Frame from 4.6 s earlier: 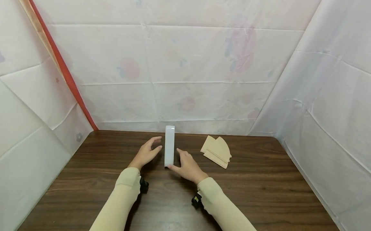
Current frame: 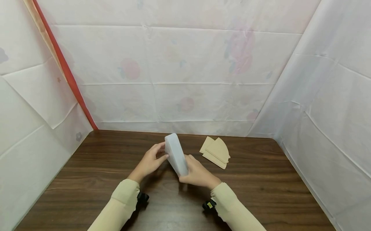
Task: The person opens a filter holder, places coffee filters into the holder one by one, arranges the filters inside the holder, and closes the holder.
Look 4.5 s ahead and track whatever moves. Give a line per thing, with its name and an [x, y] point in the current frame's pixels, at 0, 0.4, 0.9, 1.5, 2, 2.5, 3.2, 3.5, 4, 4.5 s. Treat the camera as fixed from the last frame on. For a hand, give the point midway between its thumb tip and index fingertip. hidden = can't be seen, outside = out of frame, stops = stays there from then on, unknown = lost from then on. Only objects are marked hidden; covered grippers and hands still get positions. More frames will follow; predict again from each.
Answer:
white plastic filter holder with hinged lid: [176, 155] [179, 157] [181, 159] [183, 161] [184, 163] [186, 164] [189, 166] [188, 168] stops
left hand: [163, 149] [165, 153] [167, 156] [169, 160] [171, 163] [172, 165] [176, 167] [175, 169] stops
right hand: [174, 166] [178, 168] [182, 169] [185, 168] [187, 168] [189, 168] [191, 171] [191, 172] stops

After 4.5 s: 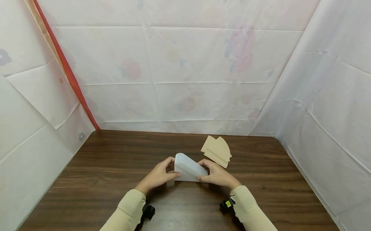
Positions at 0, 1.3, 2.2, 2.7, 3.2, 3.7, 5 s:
white plastic filter holder with hinged lid: [189, 169] [189, 168] [188, 172] [188, 171] [190, 171] [191, 169] [196, 172]
right hand: [191, 174] [179, 165] [175, 163] [177, 162] [181, 161] [190, 160] [214, 162]

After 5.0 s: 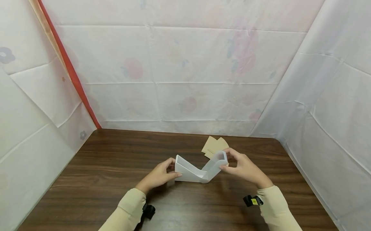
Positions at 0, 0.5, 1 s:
right hand: [215, 162] [222, 165] [226, 167]

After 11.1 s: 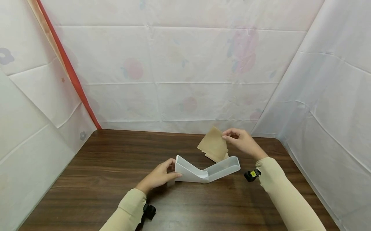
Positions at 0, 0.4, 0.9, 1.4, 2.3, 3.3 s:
brown paper coffee filter: [213, 144] [209, 146] [203, 150] [199, 155] [194, 162] [192, 167]
right hand: [218, 137] [213, 139] [207, 143] [201, 147] [193, 155] [188, 161]

